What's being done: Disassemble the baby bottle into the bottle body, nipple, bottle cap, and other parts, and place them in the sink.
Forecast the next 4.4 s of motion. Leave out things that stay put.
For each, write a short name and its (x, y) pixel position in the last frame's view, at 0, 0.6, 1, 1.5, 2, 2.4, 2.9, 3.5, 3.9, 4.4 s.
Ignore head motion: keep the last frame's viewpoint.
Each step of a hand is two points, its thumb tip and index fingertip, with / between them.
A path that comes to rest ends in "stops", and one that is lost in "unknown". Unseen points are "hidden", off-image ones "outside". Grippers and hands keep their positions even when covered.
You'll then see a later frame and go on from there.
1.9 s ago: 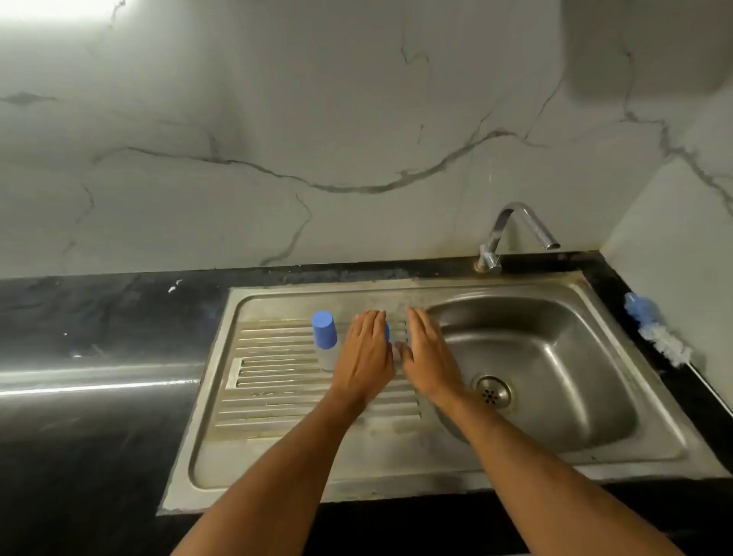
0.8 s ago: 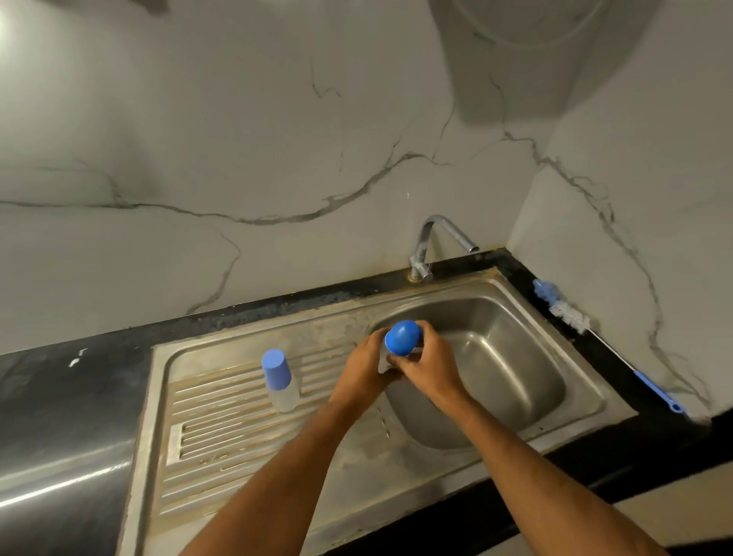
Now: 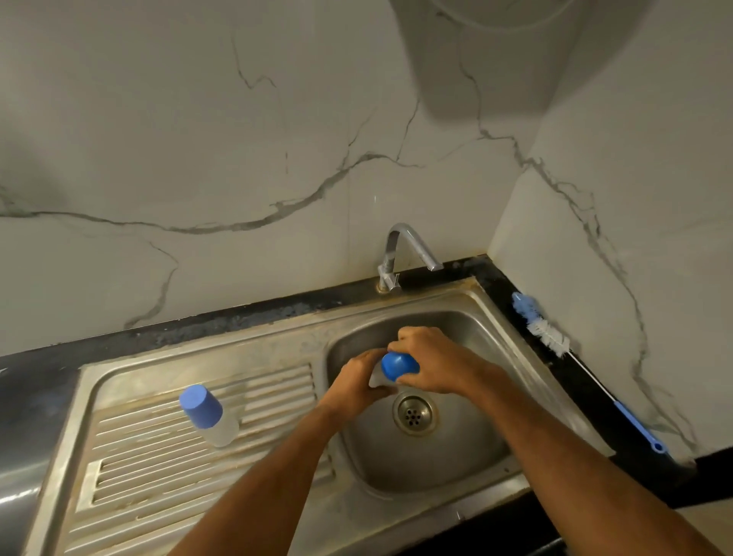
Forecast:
small clear baby bottle body: (381, 376) (401, 367) (407, 361) (393, 361) (393, 355) (393, 357) (391, 357) (400, 351) stops
dark blue domed bottle cap: (399, 365) (420, 354) (430, 342) (428, 335) (434, 327) (445, 350) (445, 358) hidden hidden hidden
bright blue screw ring: hidden hidden hidden (402, 351) (402, 346) (401, 348) (399, 348) (411, 334) (414, 353) (411, 342)
clear silicone nipple: hidden hidden hidden (408, 344) (408, 339) (403, 342) (401, 344) (418, 333) hidden hidden
left hand: (398, 388)/(394, 354) (422, 378)/(416, 346) (425, 372)/(420, 346) (410, 371)/(400, 345) (407, 366)/(398, 343) (408, 365)/(398, 342) (407, 364)/(397, 342) (415, 357)/(410, 336) (417, 371)/(408, 350) (413, 364)/(406, 339)
right hand: (395, 378)/(389, 353) (408, 363)/(419, 349) (441, 353)/(411, 347) (447, 348)/(441, 327) (423, 344)/(422, 319) (447, 362)/(445, 349) (450, 362)/(446, 351) (401, 338)/(419, 337) (419, 355)/(394, 349) (415, 359)/(395, 327)

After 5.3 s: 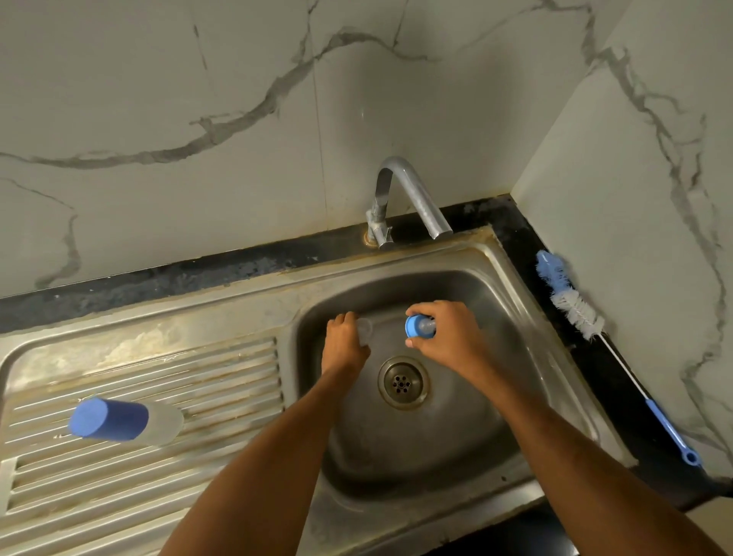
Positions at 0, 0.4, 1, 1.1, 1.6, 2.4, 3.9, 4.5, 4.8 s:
small clear baby bottle body: (362, 331) hidden hidden hidden hidden hidden (352, 348) stops
bright blue screw ring: (416, 327) (420, 334) (417, 326) (416, 321) (425, 321) (453, 343) (420, 334) (415, 336) (421, 336)
clear silicone nipple: (427, 327) (430, 333) (419, 326) (413, 320) (426, 324) (445, 334) hidden hidden hidden
left hand: (367, 349)/(359, 322) (351, 356)/(343, 327) (375, 319)/(377, 308) (402, 311)/(408, 311) (428, 321)/(424, 307) (451, 333)/(444, 327) (404, 331)/(408, 327) (406, 333)/(405, 317) (408, 327)/(405, 312)
right hand: (403, 344)/(409, 310) (408, 347)/(413, 319) (397, 341)/(408, 313) (402, 336)/(408, 309) (431, 332)/(435, 308) (443, 335)/(448, 332) (422, 340)/(426, 322) (424, 344)/(422, 332) (423, 345)/(424, 331)

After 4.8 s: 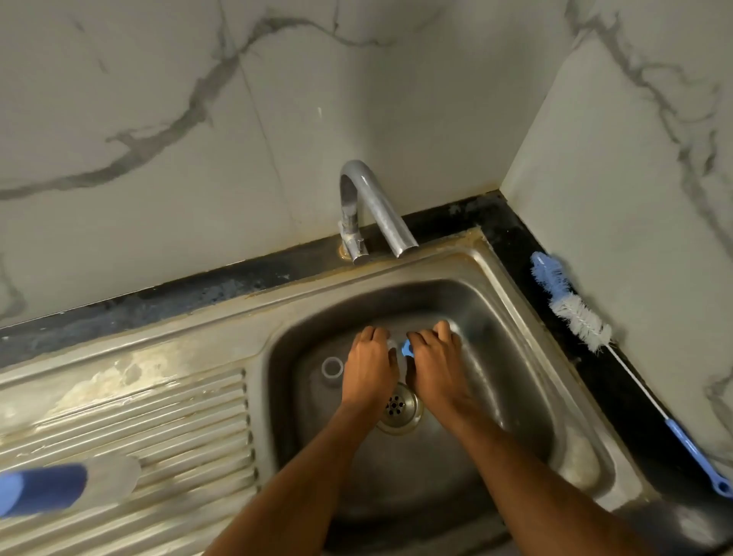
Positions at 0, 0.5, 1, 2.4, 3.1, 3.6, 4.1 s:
tall clear baby bottle body: (110, 480) (110, 480) (138, 452) (310, 388) (365, 371) (370, 379) (374, 378)
periwinkle flat-topped bottle cap: (37, 490) (37, 490) hidden (284, 404) (441, 357) (466, 404) (472, 421)
left hand: (391, 346)/(387, 329) (249, 391)/(246, 366) (21, 492)/outside (324, 435)/(309, 391) (384, 400)/(378, 356) (396, 396)/(382, 356) (402, 390)/(389, 354)
right hand: (410, 365)/(411, 348) (251, 419)/(252, 401) (54, 514)/(51, 477) (225, 410)/(296, 387) (439, 377)/(430, 350) (467, 397)/(471, 385) (453, 382)/(456, 366)

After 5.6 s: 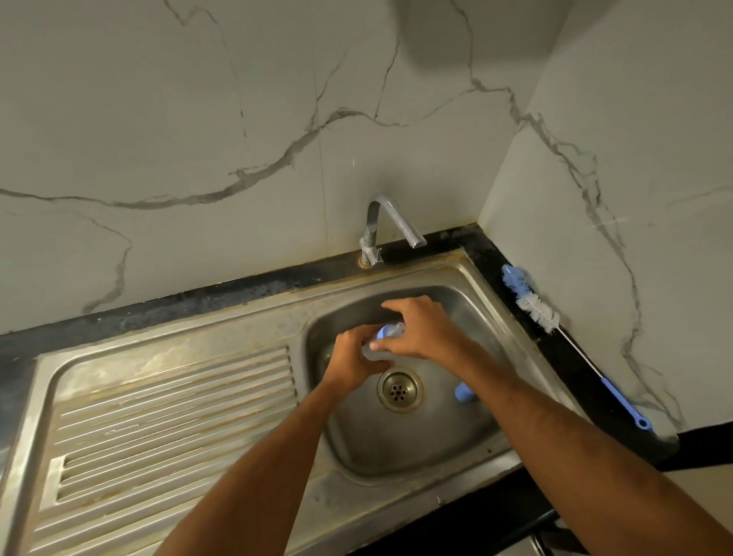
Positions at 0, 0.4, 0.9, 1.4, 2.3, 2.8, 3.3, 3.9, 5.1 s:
tall clear baby bottle body: (373, 347) (375, 348) (371, 373) (370, 386) (367, 410) stops
periwinkle screw ring: (385, 334) (387, 333) (411, 333) (429, 351) (428, 333) (422, 330) (429, 333) stops
clear silicone nipple: (396, 329) (395, 330) (421, 331) (439, 349) (419, 333) (423, 328) hidden hidden (422, 334)
left hand: (395, 364)/(389, 333) (398, 361)/(392, 331) (374, 390)/(372, 360) (363, 420)/(363, 390) (397, 323)/(404, 328) (423, 325)/(421, 319) (429, 333)/(431, 323) (428, 326)/(425, 318) (420, 333)/(429, 324)
right hand: (374, 346)/(386, 305) (378, 343)/(385, 320) (405, 346)/(406, 323) (423, 363)/(425, 340) (407, 347)/(414, 331) (426, 324)/(418, 317) (420, 331)/(425, 322) (425, 326)/(424, 315) (425, 329)/(429, 325)

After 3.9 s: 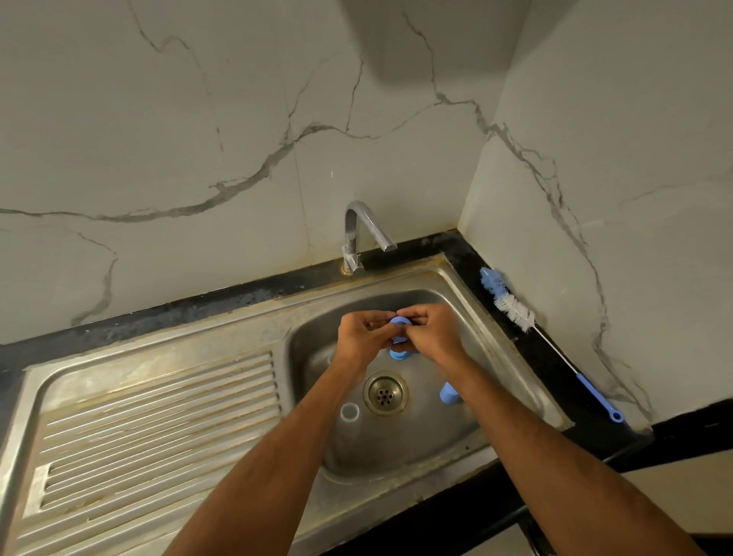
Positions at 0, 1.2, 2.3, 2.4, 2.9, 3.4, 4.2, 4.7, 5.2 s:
periwinkle screw ring: (400, 329) (402, 333) (428, 331) (431, 342) (432, 331) (426, 372) hidden hidden (422, 424)
clear silicone nipple: hidden (393, 333) (396, 331) (398, 333) (403, 330) hidden hidden hidden (397, 425)
left hand: (400, 325)/(398, 318) (393, 332)/(402, 323) (387, 345)/(398, 327) (390, 344)/(400, 326) (404, 331)/(408, 328) (399, 378)/(406, 367) (394, 418)/(399, 414) (403, 425)/(401, 417) (393, 366)/(398, 369)
right hand: (399, 326)/(399, 316) (398, 329)/(403, 325) (429, 321)/(428, 331) (409, 323)/(420, 337) (407, 335)/(414, 330) (423, 385)/(425, 367) (418, 407)/(412, 402) (415, 411)/(412, 408) (408, 368)/(404, 362)

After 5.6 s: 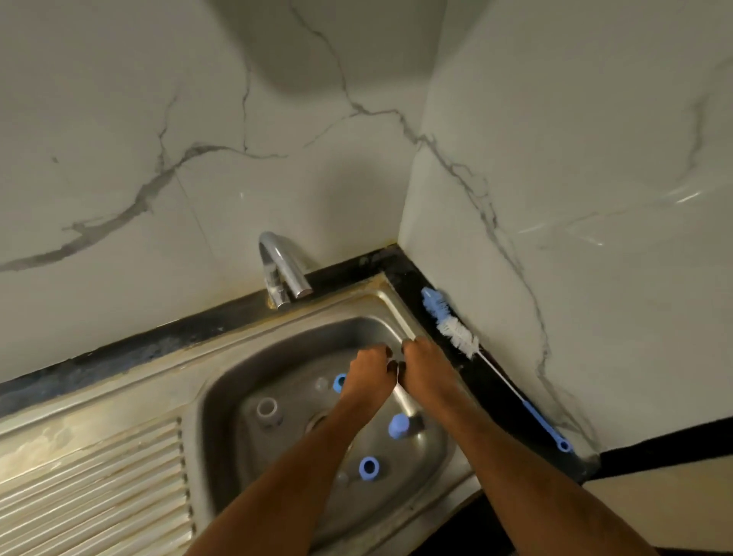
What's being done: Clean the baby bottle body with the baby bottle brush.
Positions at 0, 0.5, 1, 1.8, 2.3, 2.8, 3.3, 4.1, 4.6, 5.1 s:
small clear baby bottle body: (269, 412) (269, 412) (269, 412) hidden hidden hidden hidden (258, 396) (313, 356) (312, 362)
blue and white bottle brush: (482, 355) (484, 359) (453, 350) (361, 323) (365, 323) (364, 324) (366, 327) (368, 350) (377, 343) (390, 345)
left hand: (393, 362)/(391, 358) (445, 358)/(446, 348) (422, 349)/(419, 337) (280, 297)/(282, 304) (282, 297)/(288, 303) (280, 297)/(286, 308) (276, 309)/(283, 322) (274, 411)/(267, 391) (311, 344)/(306, 353) (324, 364)/(317, 360)
right hand: (401, 364)/(403, 355) (480, 369)/(487, 362) (452, 351)/(448, 360) (353, 324)/(352, 330) (359, 322)/(359, 322) (357, 324)/(355, 327) (360, 326)/(356, 329) (363, 347)/(359, 347) (373, 340)/(369, 338) (385, 345)/(380, 344)

